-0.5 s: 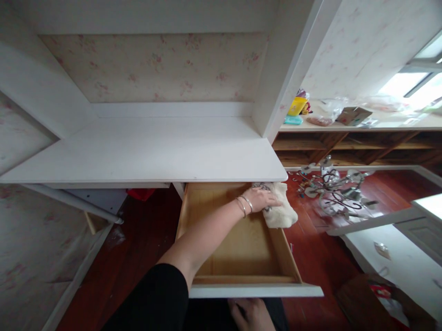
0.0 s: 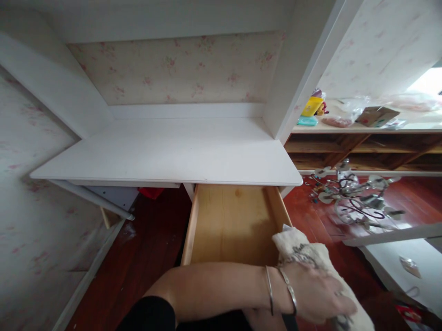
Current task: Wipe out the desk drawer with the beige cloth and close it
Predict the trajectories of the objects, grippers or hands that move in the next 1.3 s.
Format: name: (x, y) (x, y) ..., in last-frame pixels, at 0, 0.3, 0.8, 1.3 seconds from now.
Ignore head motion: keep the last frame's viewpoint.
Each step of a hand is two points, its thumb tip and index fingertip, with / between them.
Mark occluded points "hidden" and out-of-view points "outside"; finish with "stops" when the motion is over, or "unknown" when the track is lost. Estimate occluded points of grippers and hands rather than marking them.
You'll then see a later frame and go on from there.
beige patterned cloth: (250, 221) (223, 228) (168, 242) (162, 267)
wooden desk drawer with white front: (238, 234) (238, 234) (237, 218) (233, 201)

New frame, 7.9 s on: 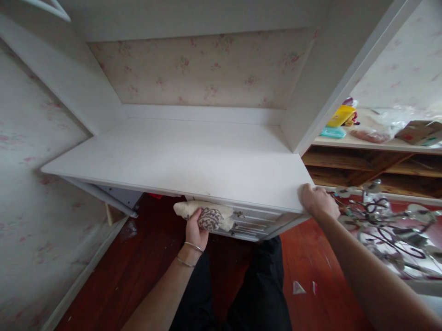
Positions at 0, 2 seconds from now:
beige patterned cloth: (205, 215) (197, 156)
left hand: (203, 209)/(201, 207) (218, 162)/(217, 155)

